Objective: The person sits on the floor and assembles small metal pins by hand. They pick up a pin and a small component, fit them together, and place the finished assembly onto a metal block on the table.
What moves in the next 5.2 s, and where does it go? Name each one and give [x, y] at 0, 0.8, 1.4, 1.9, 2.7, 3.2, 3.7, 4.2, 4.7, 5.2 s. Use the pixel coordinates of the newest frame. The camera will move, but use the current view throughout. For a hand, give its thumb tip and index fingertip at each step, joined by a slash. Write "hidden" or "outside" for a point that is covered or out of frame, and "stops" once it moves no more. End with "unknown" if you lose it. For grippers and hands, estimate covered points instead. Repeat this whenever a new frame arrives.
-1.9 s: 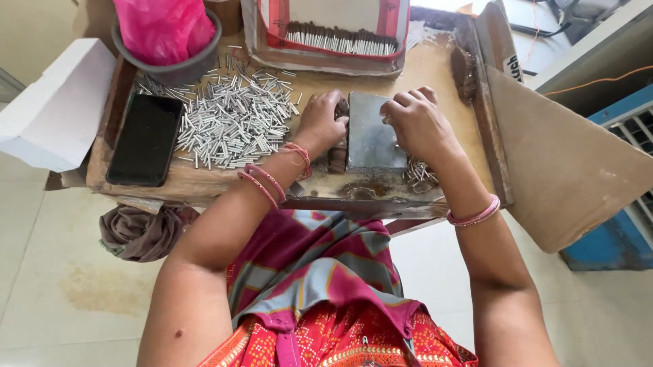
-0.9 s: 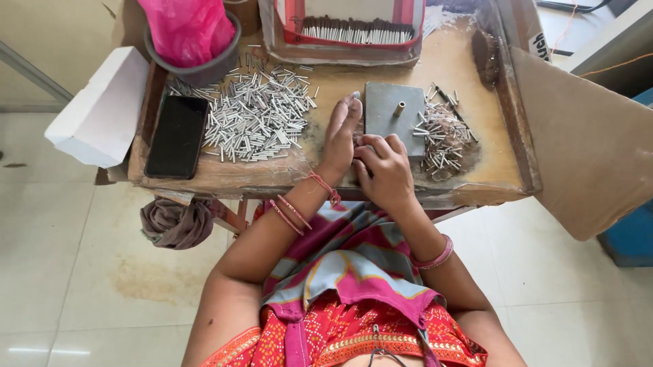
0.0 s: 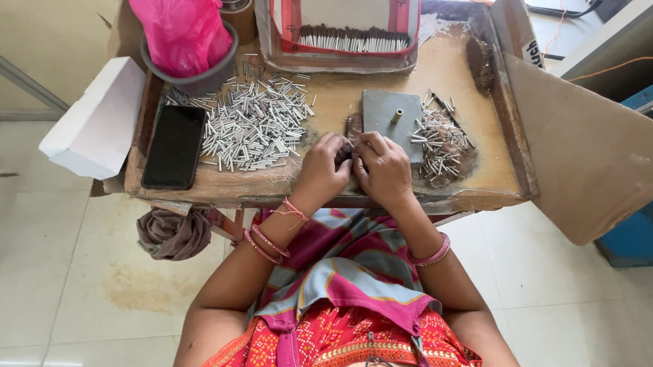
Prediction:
small flat metal blade: [345, 146] [349, 145] [375, 182] [316, 184] [344, 159] [354, 163] [383, 194] [346, 168] [352, 166] [324, 189]
left hand: [348, 162]/[347, 147] [347, 160]/[349, 147] [360, 194]/[376, 180] [370, 205]/[369, 204] [335, 171]/[342, 156] [353, 168]/[350, 156] [377, 195]/[381, 193] [344, 187]/[349, 174] [342, 174]/[348, 165] [387, 206]/[395, 199]
right hand: [356, 159]/[357, 150] [373, 199]/[374, 189] [381, 200]/[384, 194] [381, 208]/[380, 199] [361, 167]/[359, 161] [366, 165]/[368, 158] [389, 201]/[384, 197] [389, 197]/[390, 191] [393, 187]/[396, 182] [399, 201]/[394, 202]

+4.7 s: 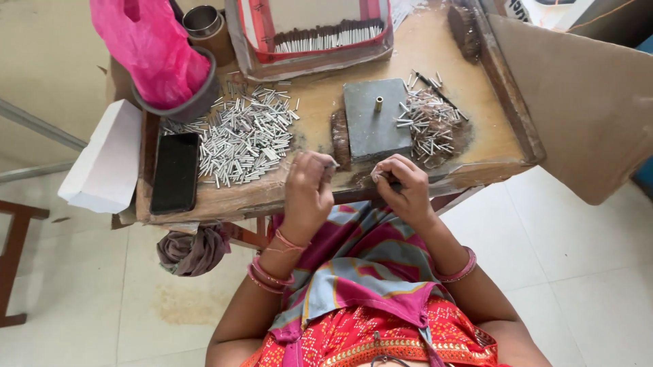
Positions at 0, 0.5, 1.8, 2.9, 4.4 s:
small flat metal blade: [333, 162] [309, 189] stops
small silver pin: hidden [375, 194] [375, 198] [376, 199] [386, 207]
left hand: [324, 172]/[327, 162] [368, 197]/[372, 189] [372, 202]/[360, 198] [374, 202]/[368, 200] [382, 207]/[374, 208]
right hand: [379, 176]/[380, 171] [386, 189]/[382, 191] [390, 197]/[388, 193] [384, 203]/[383, 187] [392, 209]/[394, 206]

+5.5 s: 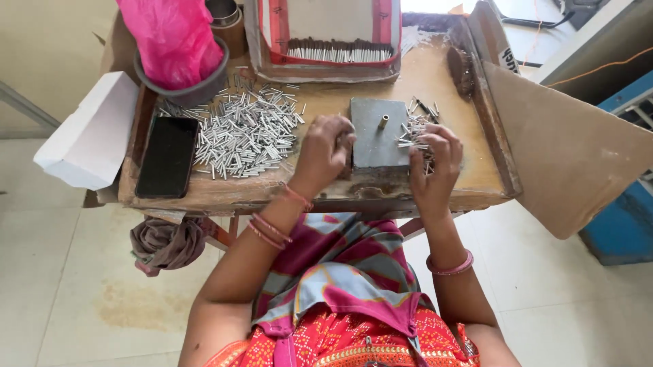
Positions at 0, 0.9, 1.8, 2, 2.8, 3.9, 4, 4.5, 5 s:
small flat metal blade: [349, 137] [329, 110] [341, 150] [335, 141] [360, 180] [307, 194] stops
small silver pin: hidden hidden hidden hidden hidden hidden hidden [366, 185] [371, 199]
left hand: [348, 140]/[347, 129] [321, 111]/[334, 107] [338, 159]/[334, 153] [339, 160]/[335, 150] [346, 196]/[356, 179] [280, 162]/[287, 147] [281, 159]/[287, 147] [362, 193]/[366, 186] [365, 208]/[368, 196]
right hand: [410, 150]/[414, 148] [345, 158]/[344, 151] [346, 154]/[346, 148] [366, 166]/[367, 159] [372, 197]/[371, 190] [375, 192]/[376, 189] [374, 191]/[376, 189] [381, 188]/[377, 186] [383, 207]/[376, 196]

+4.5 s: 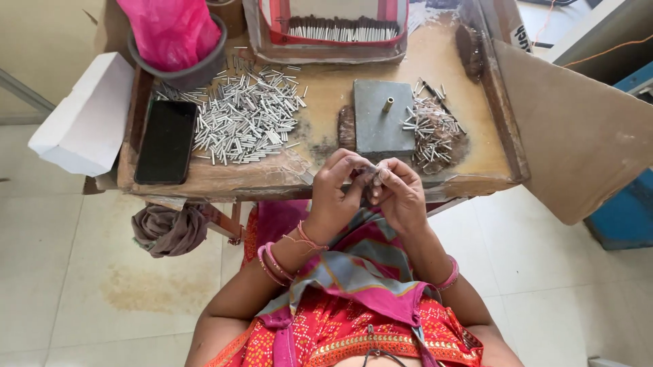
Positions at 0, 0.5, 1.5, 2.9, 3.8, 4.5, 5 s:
small flat metal blade: [307, 178] [307, 178] [307, 178] [307, 178] [307, 178] [307, 178] [318, 152]
small silver pin: [371, 168] [376, 183] [377, 190] [380, 188] [386, 189] [389, 209] [441, 128]
left hand: [366, 177]/[371, 169] [369, 192]/[373, 180] [375, 193]/[367, 188] [379, 189]/[372, 185] [381, 191]/[374, 189] [387, 211]/[377, 206] [350, 163]/[348, 132]
right hand: [386, 172]/[382, 170] [388, 192]/[381, 180] [393, 192]/[393, 187] [390, 192]/[393, 182] [391, 191]/[395, 188] [399, 214]/[398, 204] [436, 130]/[438, 124]

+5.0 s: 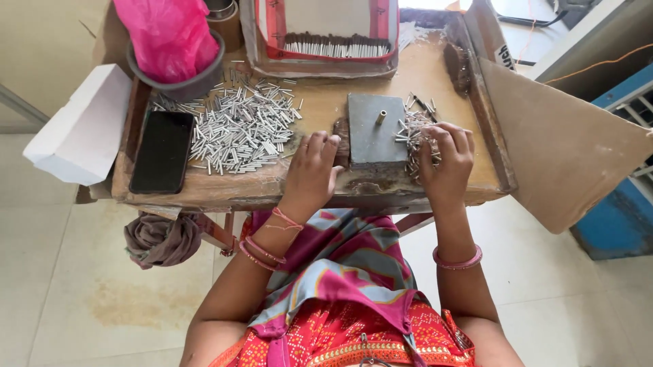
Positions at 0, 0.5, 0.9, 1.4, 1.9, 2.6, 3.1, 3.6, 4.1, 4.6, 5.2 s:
small flat metal blade: [311, 158] [319, 135] [330, 141] [335, 138] [328, 132] [365, 185] [304, 188] stops
small silver pin: hidden hidden hidden hidden hidden hidden hidden hidden [366, 181] [363, 193] [362, 196]
left hand: [339, 171]/[338, 141] [325, 164]/[320, 130] [331, 154]/[328, 140] [336, 152]/[333, 140] [328, 158]/[327, 131] [356, 188]/[361, 183] [357, 189]/[356, 190] [290, 156]/[293, 149] [357, 189]/[362, 181] [356, 200]/[359, 187] [357, 202]/[358, 198]
right hand: [422, 138]/[423, 132] [341, 154]/[339, 144] [339, 151]/[340, 146] [357, 177]/[357, 169] [355, 192]/[354, 186] [370, 197]/[365, 192] [367, 195]/[366, 188] [374, 184]/[375, 181] [377, 183]/[373, 181] [372, 193]/[367, 191] [373, 201]/[372, 196]

